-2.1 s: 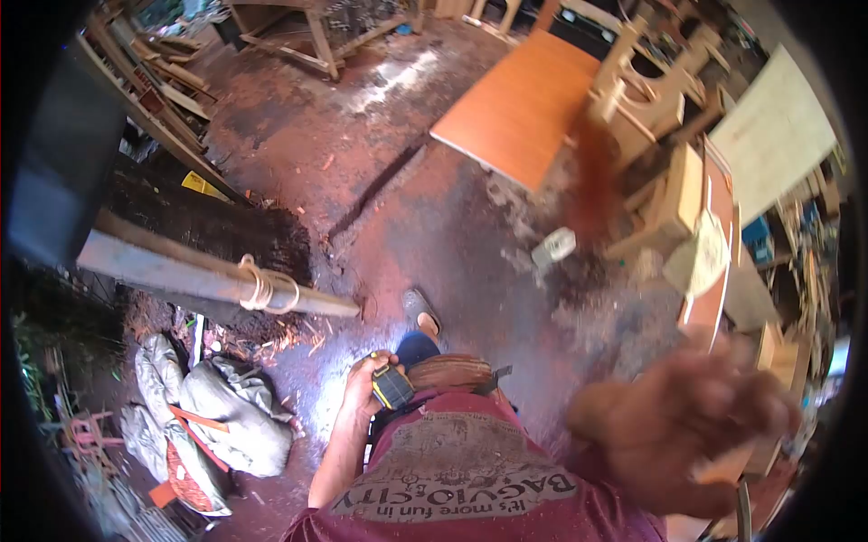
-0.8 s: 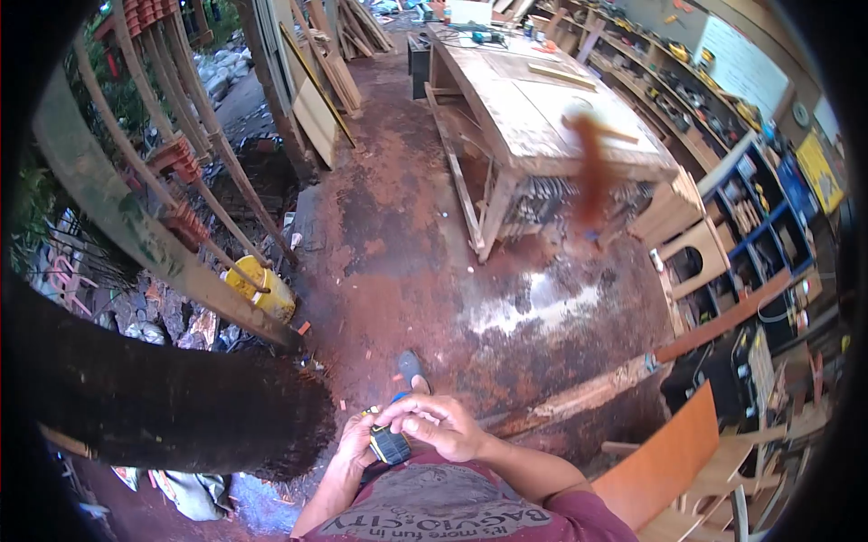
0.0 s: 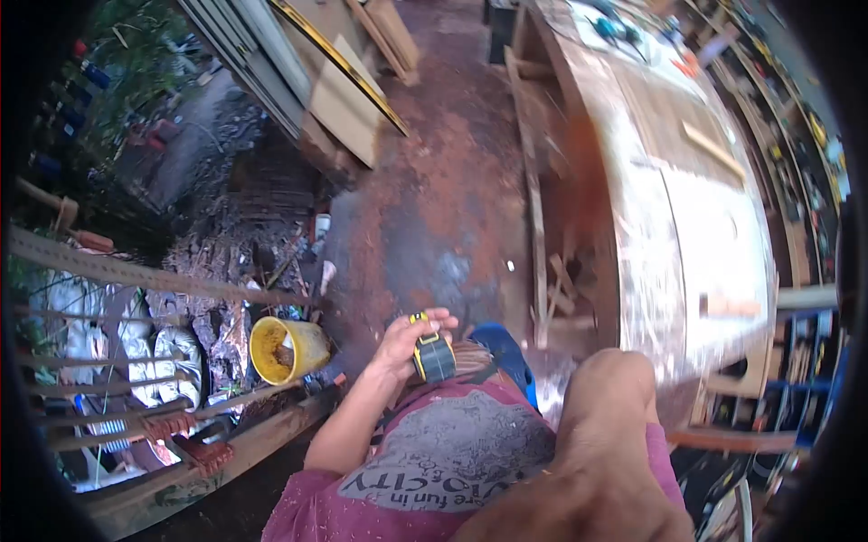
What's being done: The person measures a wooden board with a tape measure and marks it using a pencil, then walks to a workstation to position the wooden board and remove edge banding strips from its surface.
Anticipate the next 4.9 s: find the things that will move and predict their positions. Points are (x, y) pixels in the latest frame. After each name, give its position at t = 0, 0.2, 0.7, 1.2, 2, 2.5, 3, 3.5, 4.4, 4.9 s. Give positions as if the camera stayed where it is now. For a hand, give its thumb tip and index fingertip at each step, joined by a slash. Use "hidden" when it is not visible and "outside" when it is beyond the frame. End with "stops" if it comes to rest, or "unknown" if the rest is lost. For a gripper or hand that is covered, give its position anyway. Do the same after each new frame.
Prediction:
yellow and black tape measure: (433, 356) (404, 263) (400, 31) outside outside outside outside outside outside outside
curled brown edge banding strip: hidden hidden hidden hidden (589, 16) (589, 16) (589, 16) (589, 16) (589, 16) outside
left hand: (436, 327)/(446, 316) (398, 232)/(408, 226) (404, 22)/(412, 25) outside outside outside outside outside outside outside
right hand: outside (570, 11)/outside outside outside outside outside outside outside outside outside

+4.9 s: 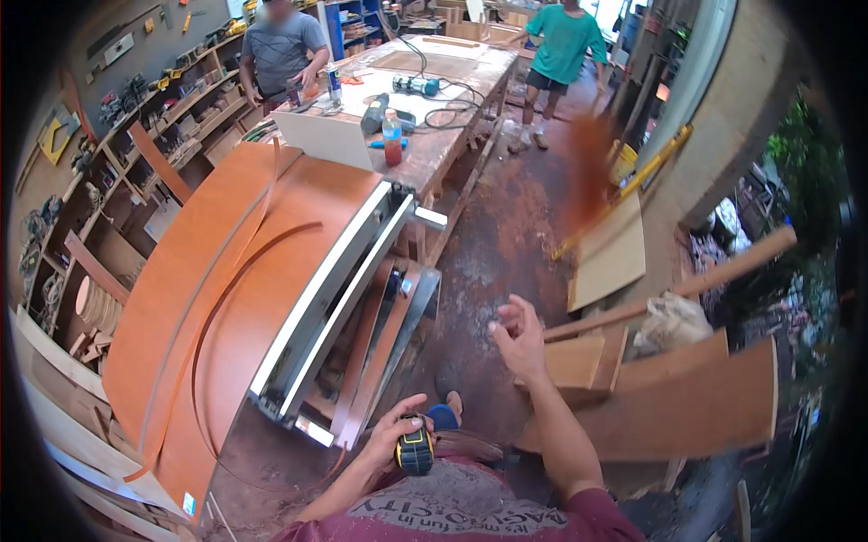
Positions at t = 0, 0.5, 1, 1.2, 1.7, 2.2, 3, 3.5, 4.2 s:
yellow and black tape measure: (415, 450) (416, 302) (461, 215) (475, 219) (496, 236) (495, 380) (482, 513) (470, 530) outside
plastic bottle of red liquid: (392, 140) (392, 140) (416, 105) (429, 79) (418, 94) (412, 99) stops
curled brown edge banding strip: (198, 379) (258, 329) hidden hidden hidden hidden (333, 496) (333, 496) outside
left hand: (417, 422)/(423, 400) (409, 281)/(390, 269) (443, 205)/(422, 213) (456, 211)/(437, 218) (473, 233)/(457, 244) (472, 390)/(459, 384) (478, 524)/(470, 514) (467, 528)/(464, 521) outside
right hand: (491, 327)/(510, 299) (395, 145)/(413, 121) (413, 108)/(415, 102) (424, 84)/(426, 78) (417, 103)/(424, 93) (495, 193)/(496, 186) (392, 465)/(393, 460) (389, 454)/(390, 449) outside

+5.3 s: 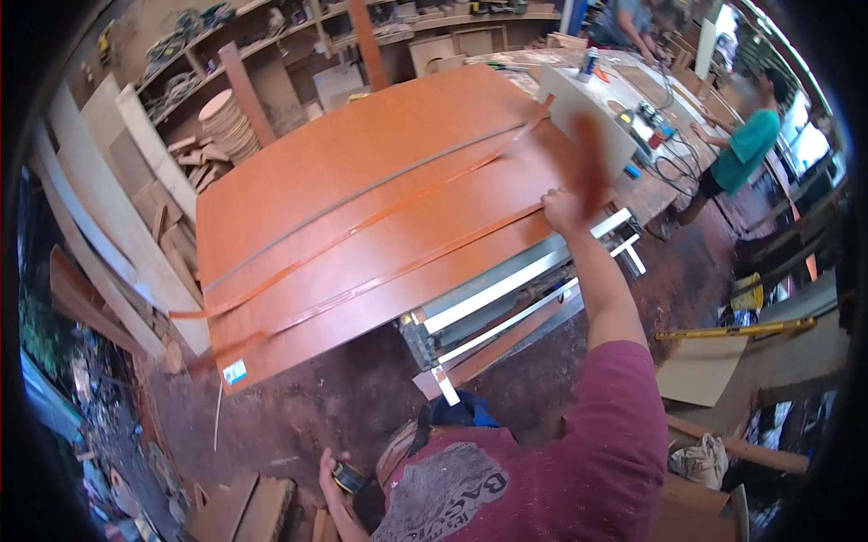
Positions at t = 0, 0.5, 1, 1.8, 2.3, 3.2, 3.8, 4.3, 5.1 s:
yellow and black tape measure: (349, 478) (324, 465) (326, 469) (239, 482) (206, 441) (159, 410) (157, 419) stops
curled brown edge banding strip: (393, 275) (391, 282) (408, 284) (398, 271) stops
left hand: (329, 461)/(329, 450) (303, 448)/(300, 431) (306, 446)/(320, 444) (222, 465)/(235, 453) (195, 423)/(208, 421) (155, 393)/(165, 397) (153, 402)/(163, 406) stops
right hand: (550, 205)/(549, 205) (557, 195)/(556, 189) (540, 229)/(545, 209) (359, 392)/(364, 383) (242, 348)/(246, 341) (224, 389)/(233, 381) stops

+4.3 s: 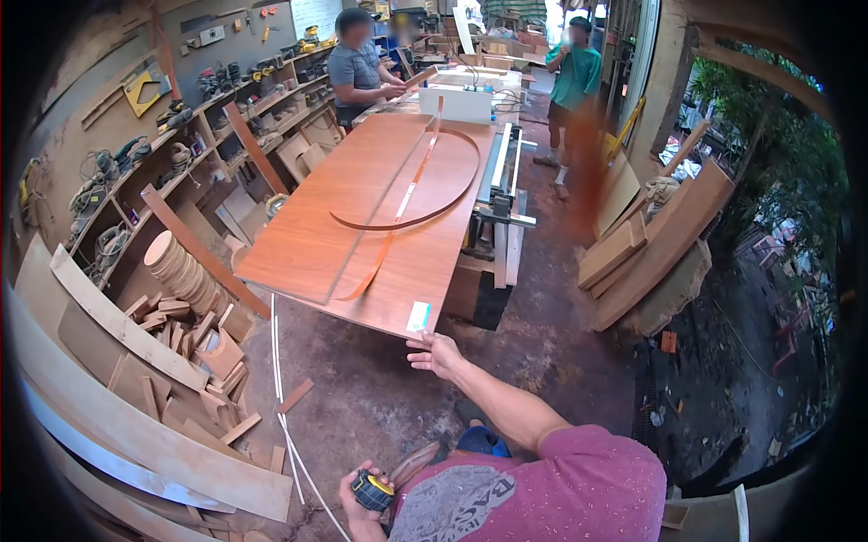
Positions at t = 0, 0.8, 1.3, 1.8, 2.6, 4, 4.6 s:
yellow and black tape measure: (372, 491) (370, 490) (371, 493) (370, 494) (375, 491) (463, 410) (531, 413)
left hand: (350, 474)/(367, 463) (350, 472)/(367, 464) (349, 476)/(367, 466) (349, 476)/(365, 467) (354, 473)/(372, 464) (453, 396)/(462, 397) (514, 401)/(519, 400)
right hand: (424, 332)/(416, 334) (424, 331)/(416, 335) (424, 331)/(417, 336) (424, 330)/(417, 335) (442, 346)/(436, 352) (559, 200)/(556, 201) (552, 197)/(548, 198)

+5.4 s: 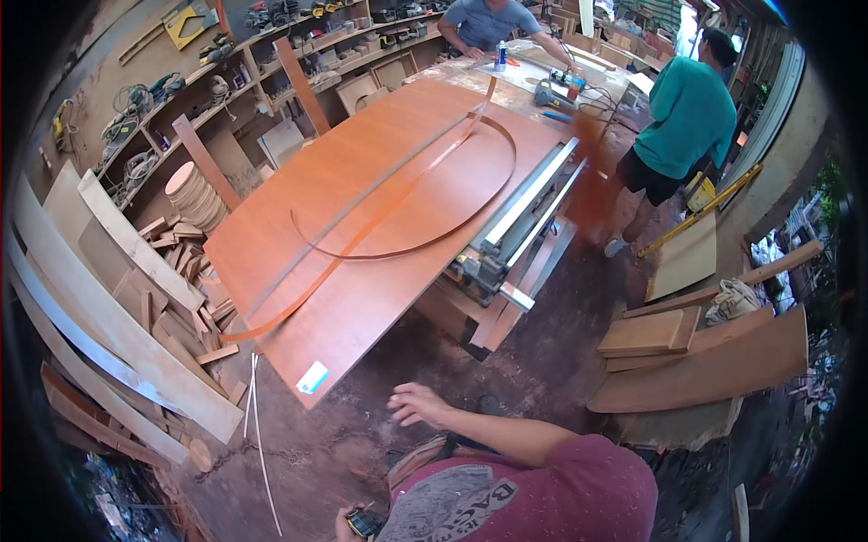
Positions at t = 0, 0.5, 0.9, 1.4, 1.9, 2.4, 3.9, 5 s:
yellow and black tape measure: (364, 523) (302, 521) (271, 477) (248, 432) (224, 399) (198, 385) (193, 385) (172, 381)
left hand: (353, 511)/(358, 509) (288, 507)/(295, 507) (257, 462)/(268, 458) (238, 414)/(251, 413) (221, 381)/(234, 384) (199, 367)/(211, 373) (194, 368)/(207, 375) (172, 370)/(182, 376)
right hand: (397, 396)/(397, 390) (319, 389)/(319, 395) (309, 375)/(311, 387) (283, 329)/(285, 340) (277, 316)/(282, 319) (271, 368)/(279, 367) (184, 341)/(188, 340) (59, 390)/(63, 387)

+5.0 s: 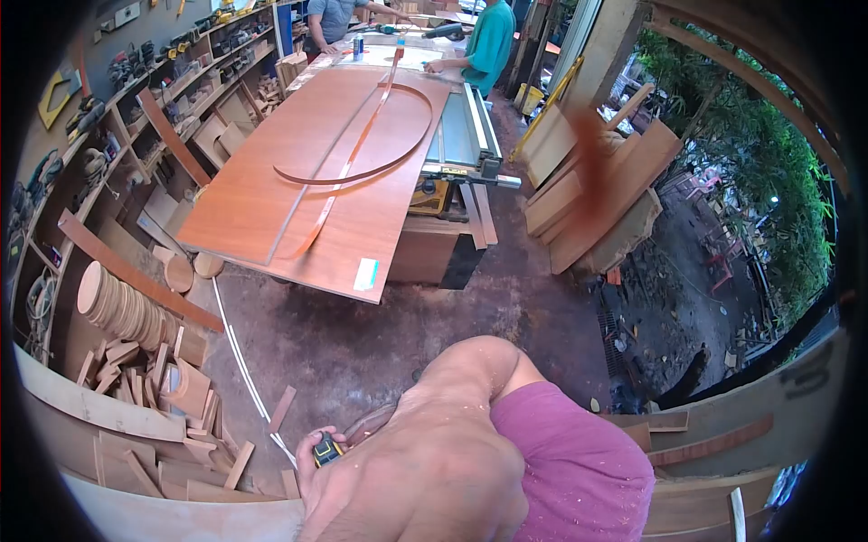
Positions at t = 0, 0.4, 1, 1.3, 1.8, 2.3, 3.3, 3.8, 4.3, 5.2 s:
right hand: outside outside outside outside (415, 523)/(405, 527) (473, 527)/(448, 517) (331, 442)/(319, 436) (332, 460)/(323, 457) (344, 480)/(331, 478) (338, 470)/(329, 468)

